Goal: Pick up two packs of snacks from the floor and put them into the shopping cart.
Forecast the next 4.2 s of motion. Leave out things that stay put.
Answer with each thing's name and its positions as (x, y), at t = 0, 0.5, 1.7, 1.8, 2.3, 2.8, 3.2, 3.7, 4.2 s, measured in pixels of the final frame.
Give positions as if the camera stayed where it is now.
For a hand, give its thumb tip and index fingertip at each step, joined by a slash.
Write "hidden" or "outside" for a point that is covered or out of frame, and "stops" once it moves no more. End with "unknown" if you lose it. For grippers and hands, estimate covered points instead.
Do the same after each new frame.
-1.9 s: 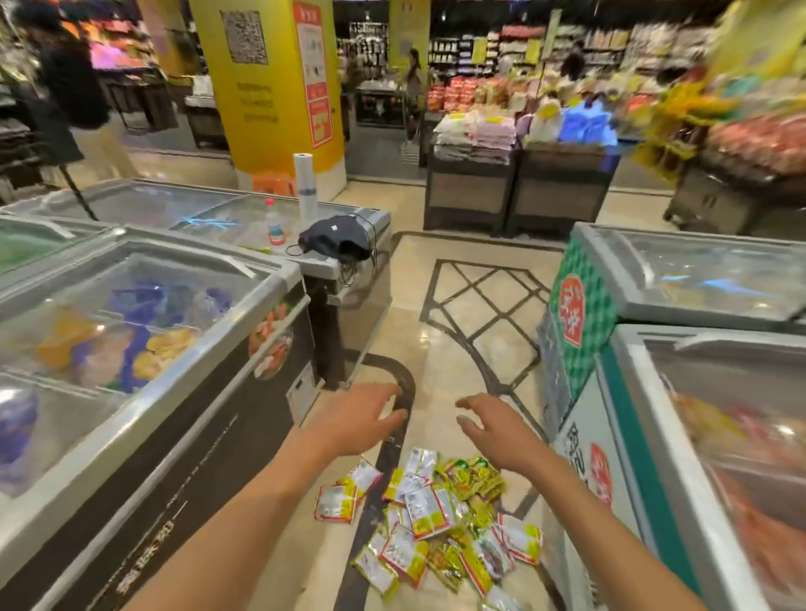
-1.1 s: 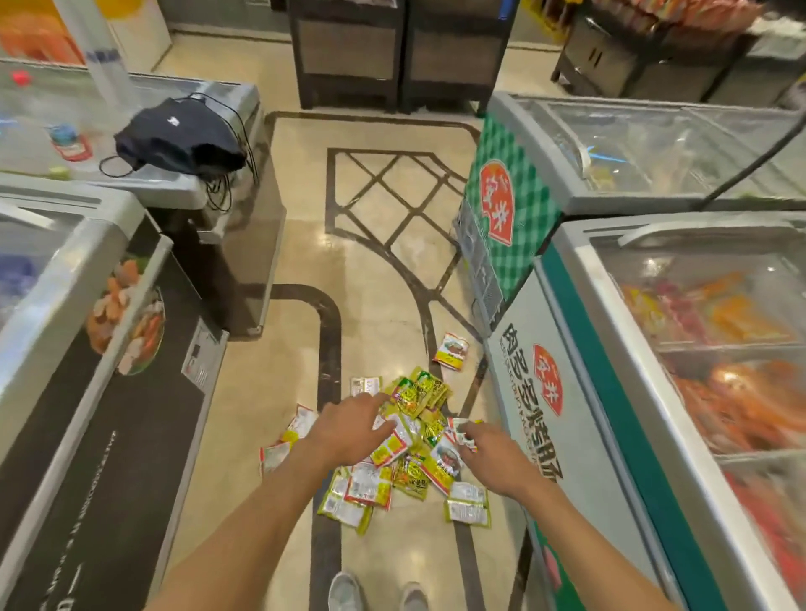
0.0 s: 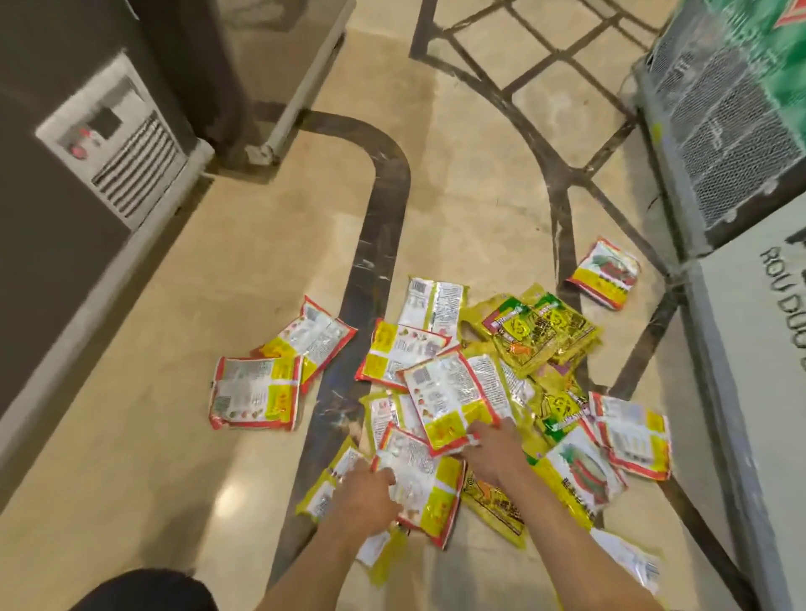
left hand: (396, 502)/(392, 478) (385, 489)/(399, 489) unknown
right hand: (463, 448)/(468, 430) (476, 438)/(486, 457) unknown

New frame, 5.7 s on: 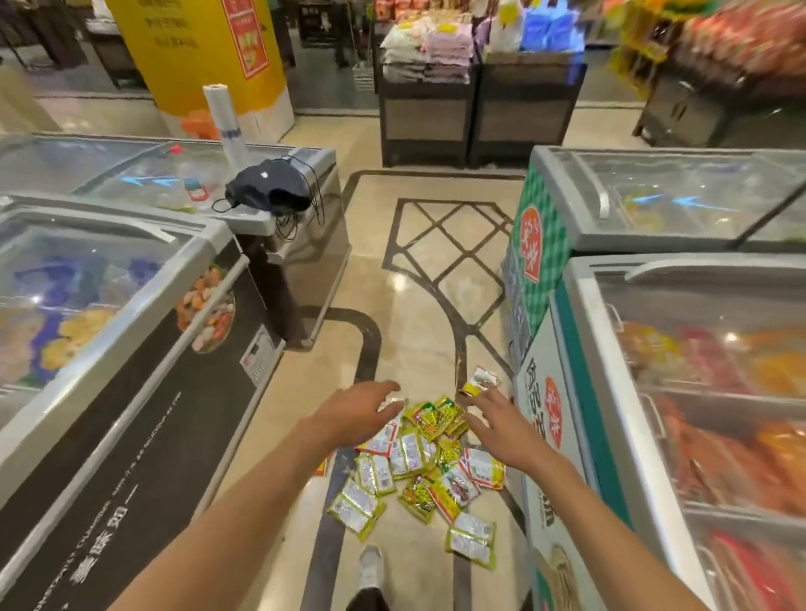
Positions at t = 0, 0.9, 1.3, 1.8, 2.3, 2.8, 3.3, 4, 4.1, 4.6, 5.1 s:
red-edged white and yellow snack pack: (452, 491) (452, 491) (452, 491) (452, 491) (449, 483) (417, 402) (385, 309) (268, 356) (241, 381) outside outside
red-edged white and yellow snack pack: (482, 467) (482, 467) (482, 467) (482, 467) (481, 464) (442, 393) (420, 297) (346, 332) (326, 348) (83, 587) outside
left hand: (403, 401)/(398, 388) (433, 404)/(432, 396) (444, 452)/(441, 446) (444, 493)/(443, 488) (444, 481)/(441, 477) (404, 402)/(412, 395) (364, 309)/(378, 301) (238, 352)/(258, 331) (211, 375)/(234, 352) outside outside
right hand: (465, 414)/(464, 403) (472, 441)/(475, 436) (463, 463)/(465, 461) (453, 478)/(462, 479) (460, 468)/(466, 467) (450, 402)/(448, 403) (417, 305)/(423, 299) (349, 323)/(342, 311) (332, 336)/(324, 326) (82, 579)/(68, 572) outside

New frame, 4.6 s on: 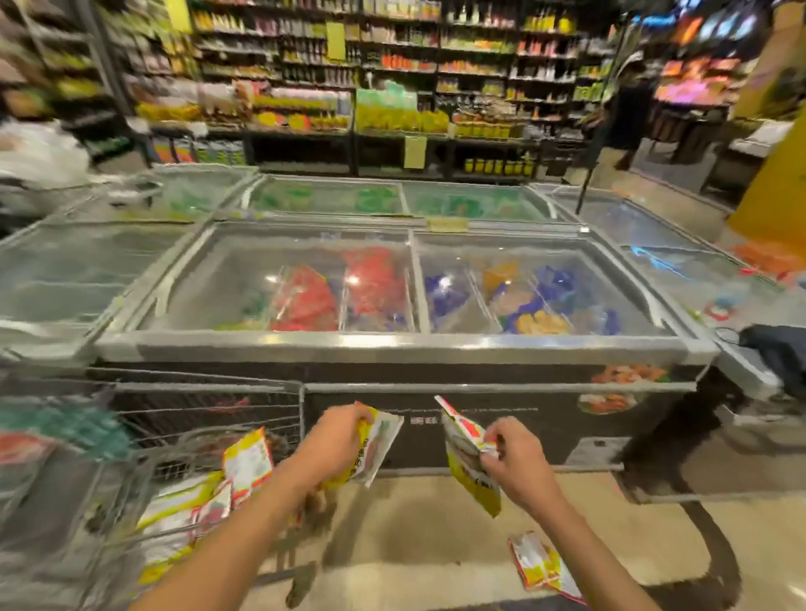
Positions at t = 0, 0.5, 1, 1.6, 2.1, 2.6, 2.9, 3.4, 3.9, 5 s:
red-edged white and yellow snack pack: (370, 447) (174, 479) (156, 488) hidden hidden hidden hidden hidden hidden hidden
red-edged white and yellow snack pack: (469, 456) (279, 453) (239, 474) (239, 474) hidden hidden hidden hidden hidden hidden
left hand: (357, 434)/(378, 427) (163, 485)/(178, 462) (150, 451)/(174, 434) (277, 376)/(289, 367) (456, 421)/(468, 415) (648, 602)/(660, 588) outside outside outside outside
right hand: (491, 461)/(494, 452) (286, 435)/(277, 431) (243, 442)/(238, 441) (319, 393)/(322, 384) (507, 475)/(510, 464) outside outside outside outside outside

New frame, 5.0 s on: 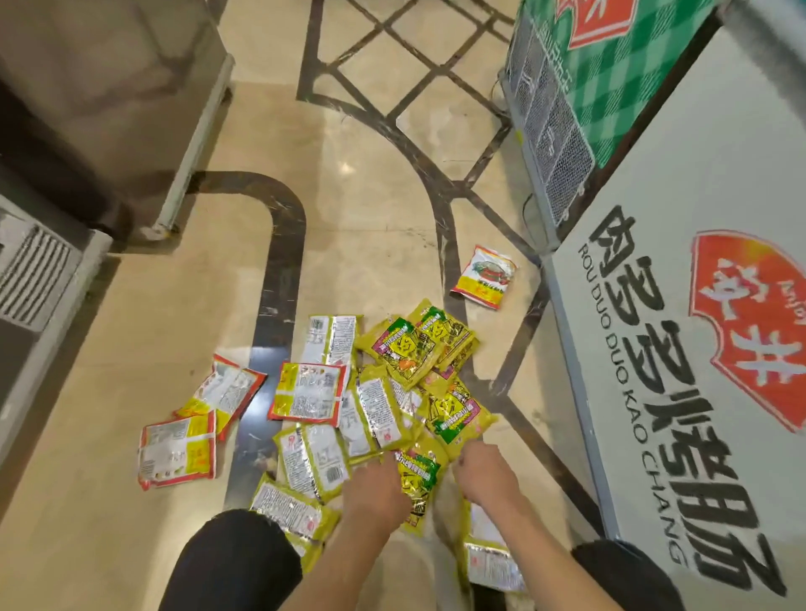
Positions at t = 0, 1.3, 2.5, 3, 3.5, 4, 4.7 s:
yellow and green snack pack: (417, 479) (413, 419) hidden hidden hidden hidden hidden
yellow snack pack with white back label: (490, 551) (494, 485) hidden hidden hidden hidden hidden
left hand: (397, 498)/(390, 465) (413, 447)/(387, 414) unknown
right hand: (461, 462)/(464, 465) (489, 442)/(486, 426) unknown

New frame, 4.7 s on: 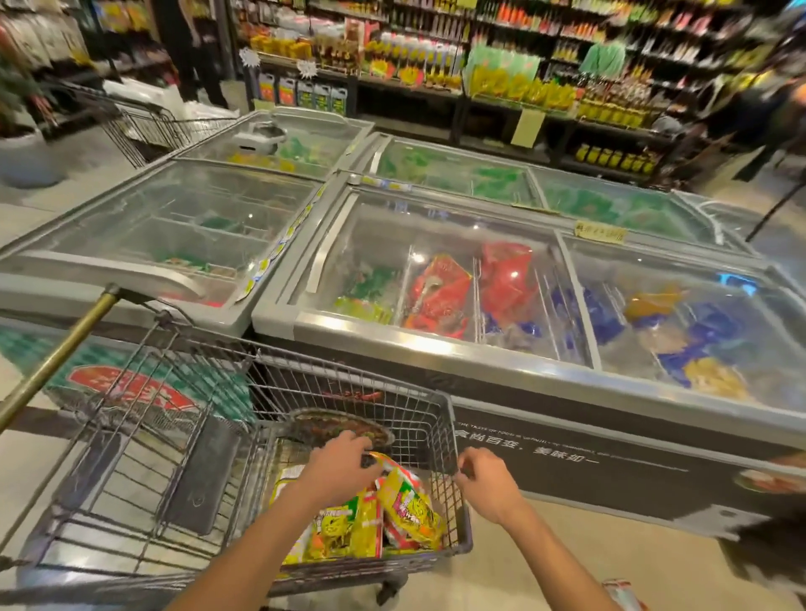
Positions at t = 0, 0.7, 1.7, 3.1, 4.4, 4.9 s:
red-edged white and yellow snack pack: outside outside outside outside (627, 609) outside
left hand: (386, 461)/(373, 441) (710, 507)/(708, 479) outside outside outside outside
right hand: (463, 476)/(462, 472) (792, 597)/(792, 587) outside outside outside outside

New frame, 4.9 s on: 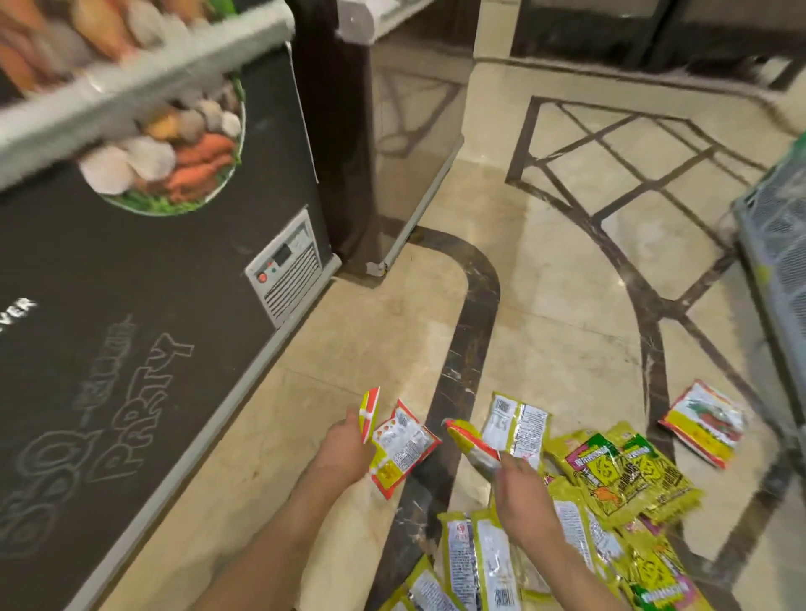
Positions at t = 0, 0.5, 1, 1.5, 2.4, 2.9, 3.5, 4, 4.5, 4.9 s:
red-edged white and yellow snack pack: (368, 415) (311, 4) hidden hidden hidden hidden hidden hidden hidden hidden
red-edged white and yellow snack pack: (474, 447) outside hidden hidden hidden hidden hidden hidden hidden hidden
left hand: (366, 445)/(356, 422) outside unknown
right hand: (503, 472)/(499, 451) outside/(713, 96) unknown

